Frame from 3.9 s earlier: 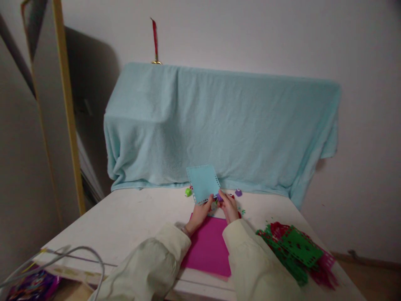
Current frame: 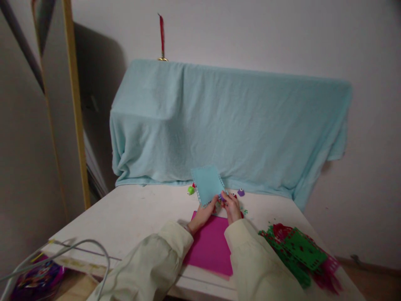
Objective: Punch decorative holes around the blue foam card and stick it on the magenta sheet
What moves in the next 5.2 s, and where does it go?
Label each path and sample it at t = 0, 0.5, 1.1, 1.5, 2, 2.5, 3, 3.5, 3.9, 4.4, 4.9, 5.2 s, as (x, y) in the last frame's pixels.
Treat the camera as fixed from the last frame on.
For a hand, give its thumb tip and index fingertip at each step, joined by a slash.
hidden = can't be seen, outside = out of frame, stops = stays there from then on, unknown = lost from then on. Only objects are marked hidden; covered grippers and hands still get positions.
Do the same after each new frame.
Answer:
small purple craft punch: (222, 197) (217, 196) (220, 195) (222, 195) (221, 195) (220, 196) (219, 197) (222, 197) (221, 196) (224, 195) (228, 207) (230, 207)

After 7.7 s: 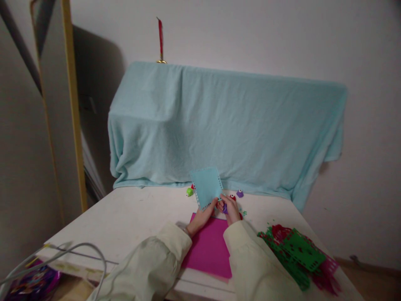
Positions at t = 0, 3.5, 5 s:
right hand: (221, 195)/(223, 202) (221, 195)/(223, 203) (223, 192)/(221, 189)

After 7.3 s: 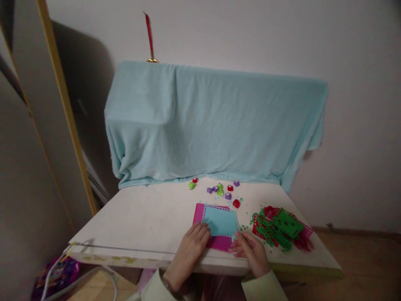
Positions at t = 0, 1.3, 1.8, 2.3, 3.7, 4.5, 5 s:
light blue foam card: (221, 222) (212, 221) stops
left hand: (209, 240)/(214, 237) (206, 234)/(206, 238) (206, 238)/(208, 239) (206, 238)/(208, 240) (203, 240)/(201, 236) (205, 241)/(211, 235) (191, 248)/(203, 240)
right hand: (236, 234)/(236, 237) (222, 235)/(224, 237) stops

